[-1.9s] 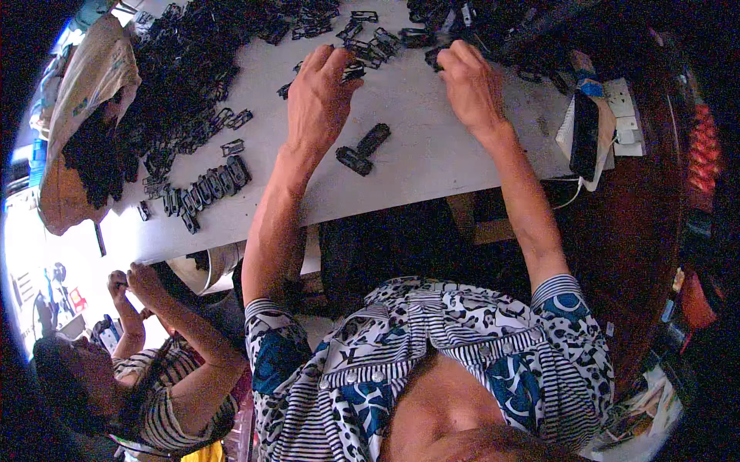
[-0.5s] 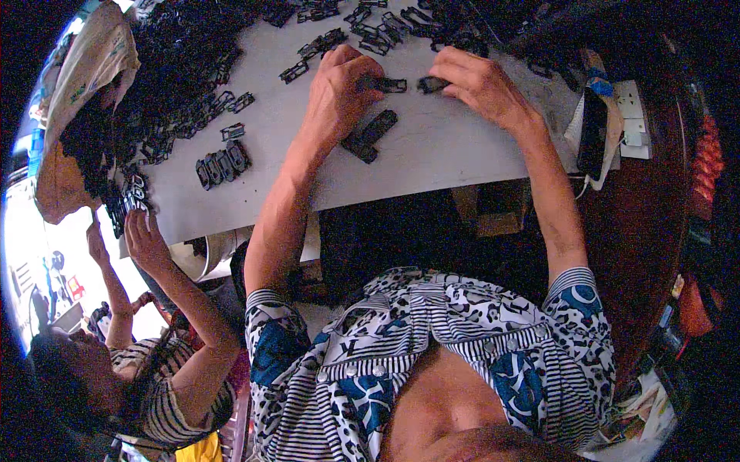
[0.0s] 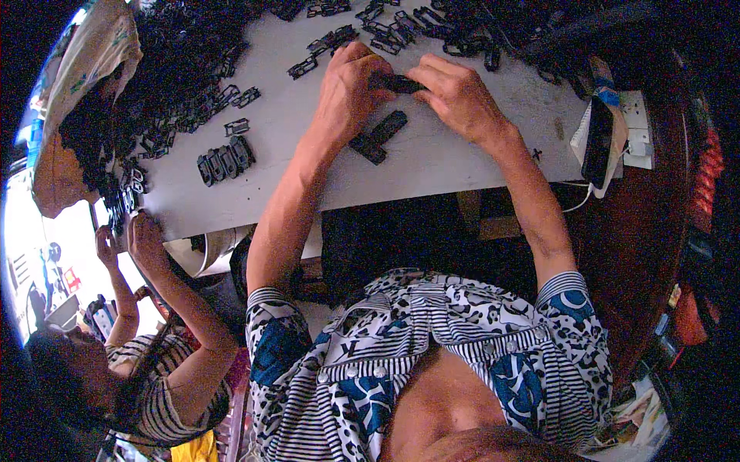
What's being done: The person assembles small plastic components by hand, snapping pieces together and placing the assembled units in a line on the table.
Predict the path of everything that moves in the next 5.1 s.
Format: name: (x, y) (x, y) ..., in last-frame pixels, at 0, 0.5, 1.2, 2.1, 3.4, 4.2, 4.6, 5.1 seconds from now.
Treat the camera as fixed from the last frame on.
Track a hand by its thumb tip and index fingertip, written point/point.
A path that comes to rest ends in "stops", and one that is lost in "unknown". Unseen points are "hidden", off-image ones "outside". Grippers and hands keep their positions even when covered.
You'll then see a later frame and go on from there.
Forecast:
assembled black plastic unit: (369, 149) (369, 149) (369, 149) (369, 149) (369, 149) (364, 158) (323, 119) (257, 133)
assembled black plastic unit: (387, 127) (387, 127) (387, 127) (387, 127) (387, 127) (387, 127) (342, 125) (278, 154)
black oval plastic shell: (405, 83) (396, 88) (397, 109) (397, 109) (397, 109) (389, 128) (352, 105) (277, 129)
black oval plastic shell: hidden (461, 50) (449, 55) (455, 78) (405, 83) (403, 123) (363, 107) (278, 132)
black plastic frame insert: hidden hidden hidden hidden (357, 49) (375, 42) stops
left hand: (386, 96)/(388, 70) (388, 100)/(386, 76) (377, 58)/(385, 52) (376, 77)/(379, 57) (351, 59)/(354, 39) (375, 171)/(356, 138) (338, 133)/(320, 106) (272, 149)/(251, 128)
right hand: (421, 96)/(410, 74) (417, 93)/(417, 85) (450, 52)/(442, 41) (471, 87)/(451, 66) (419, 91)/(410, 74) (409, 128)/(410, 112) (372, 112)/(380, 94) (305, 125)/(306, 107)

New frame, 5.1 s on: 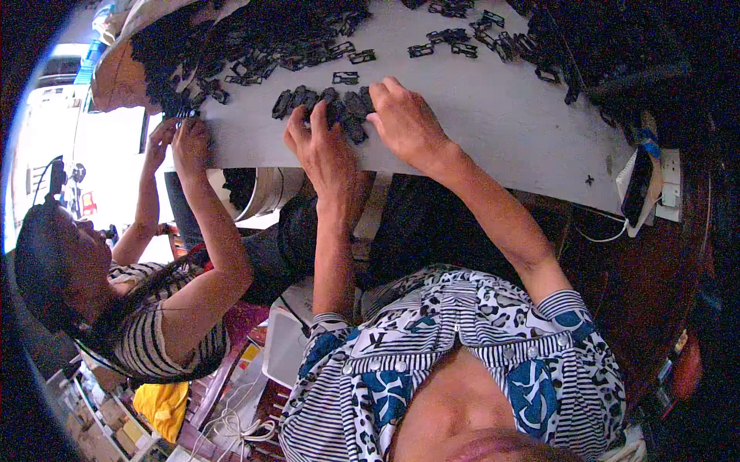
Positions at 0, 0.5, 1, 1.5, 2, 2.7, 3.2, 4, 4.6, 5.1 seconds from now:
assembled black plastic unit: (332, 106) (334, 108) (293, 130) (293, 130) (293, 130) (293, 130) (293, 130) hidden hidden hidden
black oval plastic shell: (369, 100) (332, 119) (332, 119) (332, 119) (332, 119) (332, 119) (332, 119) (332, 119) hidden hidden
black plastic frame insert: (346, 77) (360, 72) (450, 109) (467, 129) (467, 129) (460, 137) (460, 139) hidden hidden hidden
black oval plastic shell: (548, 75) (548, 75) (548, 75) (517, 82) (507, 95) (493, 129) (481, 133) (481, 151) stops
black plastic frame insert: (464, 50) (464, 50) (464, 50) (464, 50) (464, 50) (464, 50) (464, 50) (454, 69) (488, 76) (488, 87)
left hand: (336, 129)/(323, 104) (341, 121)/(337, 98) (451, 123)/(446, 102) (454, 127)/(454, 98) (472, 97)/(461, 99) (454, 150)/(456, 125) (458, 149)/(464, 124) (421, 69)/(425, 58) (470, 94)/(476, 77) (465, 89)/(471, 80)
right hand: (374, 116)/(379, 99) (362, 64)/(363, 61) (451, 122)/(446, 112) (502, 93)/(507, 87) (480, 110)/(487, 94) (482, 145)/(481, 122) (483, 151)/(480, 128) (537, 107)/(541, 96) (516, 120)/(523, 104) (527, 117)/(510, 105)

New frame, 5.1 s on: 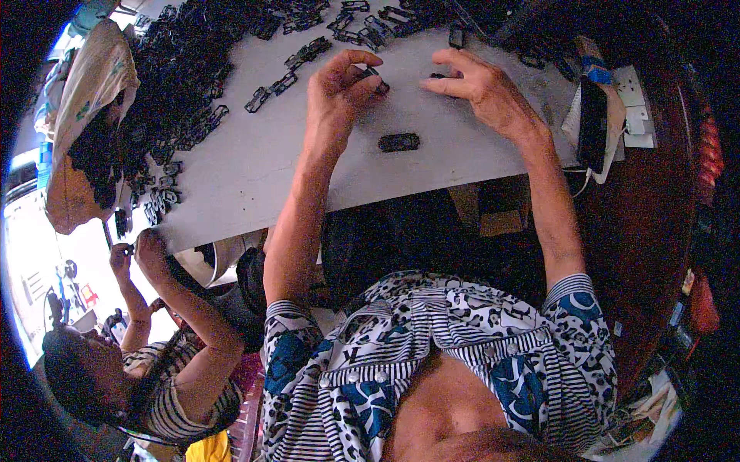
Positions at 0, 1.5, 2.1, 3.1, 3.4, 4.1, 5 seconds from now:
black plastic frame insert: (373, 80) (378, 103) hidden hidden hidden hidden hidden
black oval plastic shell: (441, 77) (386, 102) (386, 131) (386, 131) (391, 130) (376, 115) (376, 90)
black oval plastic shell: (458, 37) (458, 37) (458, 37) (421, 68) (442, 55) (453, 65) (453, 65)
left hand: (376, 77)/(380, 65) (384, 112)/(382, 90) (339, 58)/(350, 37) (374, 82)/(375, 62) (384, 133)/(371, 113) (371, 136)/(365, 115) (371, 96)/(376, 108)
right hand: (457, 81)/(433, 75) (408, 111)/(408, 98) (420, 99)/(421, 89) (419, 66)/(413, 56) (443, 61)/(439, 47) (394, 117)/(391, 103) (386, 102)/(384, 83)

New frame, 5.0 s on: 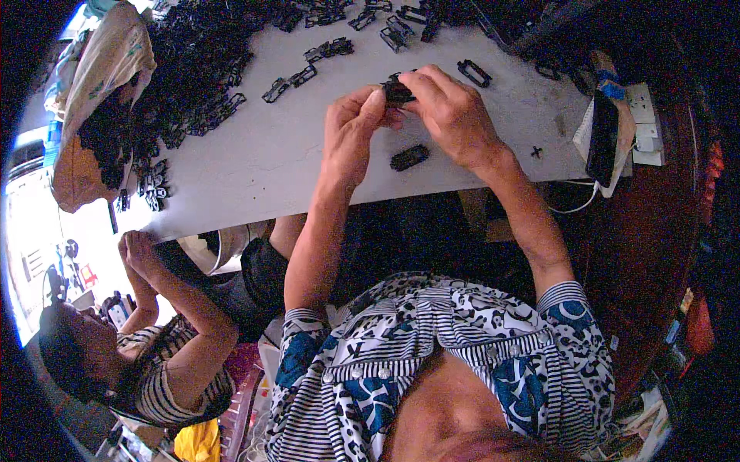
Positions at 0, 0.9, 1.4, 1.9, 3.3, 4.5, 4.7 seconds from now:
black oval plastic shell: (398, 90) (408, 102) (396, 103) (391, 97) (428, 98) (407, 130) (407, 130)
left hand: (392, 95)/(396, 108) (391, 112)/(399, 98) (390, 117)/(388, 105) (390, 107)/(384, 94) (385, 123)/(384, 102) (386, 103)/(380, 79) (401, 95)/(403, 72)
right hand: (407, 103)/(406, 83) (404, 109)/(396, 87) (398, 113)/(397, 95) (399, 107)/(405, 94) (434, 110)/(433, 89) (472, 85)/(473, 64) (467, 85)/(471, 65)

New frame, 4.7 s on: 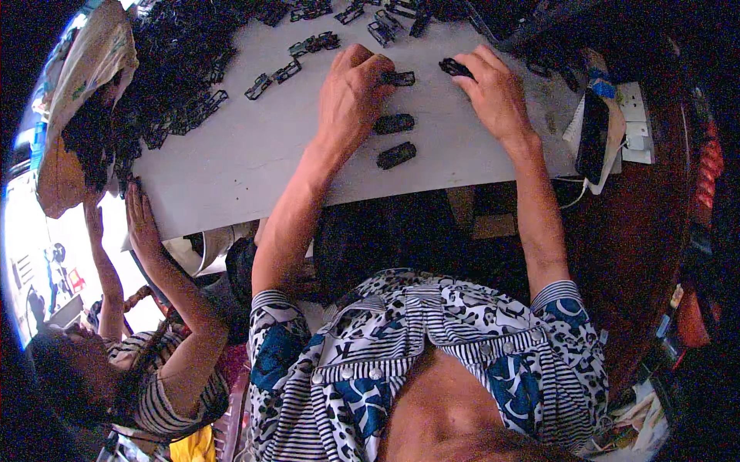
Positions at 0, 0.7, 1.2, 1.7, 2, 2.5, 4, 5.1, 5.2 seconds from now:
black plastic frame insert: (398, 79) (390, 80) (381, 79) hidden hidden hidden hidden hidden hidden
black oval plastic shell: (456, 68) (407, 57) (392, 77) (386, 98) stops
black plastic frame insert: hidden hidden hidden (380, 36) (381, 48) (370, 60) (388, 81) hidden hidden
black oval plastic shell: hidden hidden (421, 26) (421, 26) (427, 42) (452, 60) (398, 78) stops
black plastic frame insert: hidden hidden hidden hidden hidden (392, 20) (392, 20) (387, 53) (385, 43)
black oval plastic shell: hidden hidden hidden hidden hidden hidden hidden (433, 57) (443, 36)
left hand: (388, 90)/(390, 66) (389, 81)/(380, 58) (384, 90)/(383, 68) (364, 61)/(371, 41) (387, 56)/(384, 41) (365, 66)/(359, 42) (384, 82)/(381, 57) (372, 61)/(373, 47) (374, 56)/(373, 42)
right hand: (455, 80)/(459, 60) (418, 76)/(410, 48) (412, 90)/(401, 65) (420, 69)/(410, 55) (441, 41)/(429, 26) (478, 50)/(470, 35) (412, 81)/(410, 68) (441, 56)/(441, 42) (445, 46)/(449, 29)

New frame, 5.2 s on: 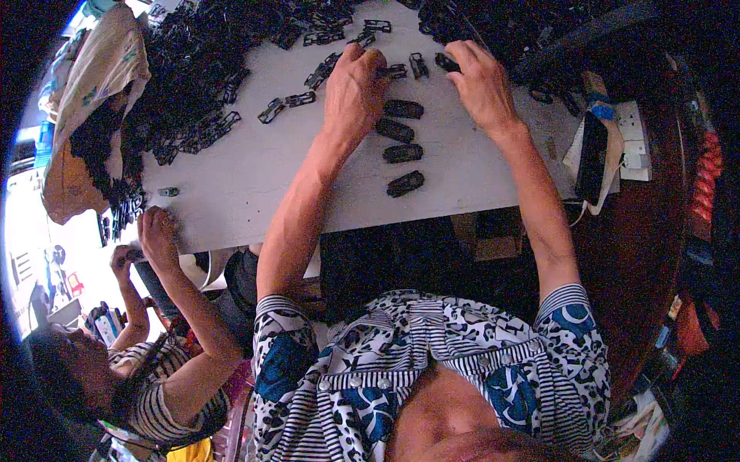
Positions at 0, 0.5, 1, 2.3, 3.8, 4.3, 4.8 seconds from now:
black oval plastic shell: (446, 62) (436, 89) (422, 74) (418, 72) (407, 103) stops
black plastic frame insert: (419, 66) (419, 66) (419, 66) (419, 66) (401, 64) stops
black oval plastic shell: hidden hidden hidden hidden (451, 55) (464, 58) (460, 90)
left hand: (381, 82)/(380, 68) (385, 80)/(383, 67) (390, 90)/(387, 71) (385, 86)/(380, 70) (399, 73)/(402, 60) (392, 76)/(398, 56) (390, 81)/(390, 59)
right hand: (448, 71)/(453, 56) (444, 98)/(448, 84) (429, 87)/(425, 64) (426, 79)/(421, 57) (451, 63)/(454, 47) (464, 53)/(466, 47) (469, 91)/(469, 77)

